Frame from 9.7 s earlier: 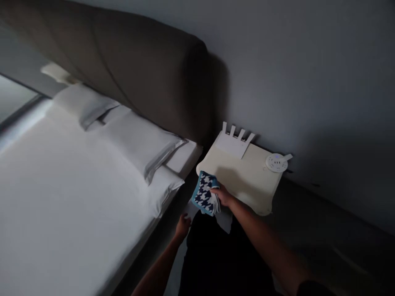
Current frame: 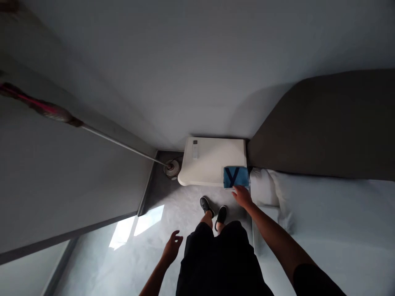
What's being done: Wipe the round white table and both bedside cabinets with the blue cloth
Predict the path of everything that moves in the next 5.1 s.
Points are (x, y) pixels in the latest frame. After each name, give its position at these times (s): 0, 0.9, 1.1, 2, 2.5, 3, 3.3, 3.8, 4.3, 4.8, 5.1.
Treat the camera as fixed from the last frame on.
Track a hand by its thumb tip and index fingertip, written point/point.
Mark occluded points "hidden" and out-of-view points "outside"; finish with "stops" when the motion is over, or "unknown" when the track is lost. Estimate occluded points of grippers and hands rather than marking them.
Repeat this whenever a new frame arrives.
blue patterned cloth: (236, 177) (234, 143) (234, 142) (234, 143) (231, 172) (236, 144) (230, 169) (225, 142) (218, 172) (216, 160) (214, 168)
left hand: (181, 235)/(180, 232) (180, 167)/(181, 172) (179, 168)/(181, 172) (179, 168)/(182, 172) (179, 167)/(182, 171) (179, 168)/(180, 170) (180, 167)/(180, 168) (180, 169)/(182, 171) stops
right hand: (233, 193)/(232, 188) (226, 145)/(230, 139) (227, 143)/(230, 137) (226, 144)/(231, 139) (223, 173)/(226, 168) (228, 144)/(232, 138) (223, 170)/(226, 165) (217, 144)/(221, 138) (210, 174)/(212, 168) (208, 162)/(211, 156) (206, 171)/(208, 164)

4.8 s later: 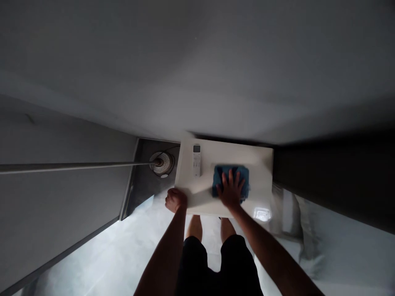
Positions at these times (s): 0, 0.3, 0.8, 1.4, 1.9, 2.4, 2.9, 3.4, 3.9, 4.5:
blue patterned cloth: (231, 183) (227, 195) (228, 191) (233, 153) (226, 190) (229, 188) (224, 166) (223, 204) (219, 180) (188, 153)
white remote control: (197, 160) (197, 160) (197, 160) (197, 160) (197, 160) (197, 160) (197, 160) (197, 160) (193, 159) (160, 214)
left hand: (173, 190)/(175, 191) (173, 191)/(175, 191) (173, 191)/(176, 191) (173, 191)/(175, 191) (173, 190)/(175, 191) (173, 191)/(175, 191) (173, 191)/(175, 191) (186, 184)/(181, 180) (194, 169)/(188, 158) (163, 221)/(159, 210)
right hand: (218, 186)/(223, 174) (214, 198)/(218, 186) (215, 194)/(219, 182) (221, 156)/(228, 146) (215, 193)/(218, 181) (218, 191)/(223, 179) (214, 169)/(219, 157) (213, 207)/(215, 194) (207, 182)/(212, 169) (176, 158)/(179, 145)

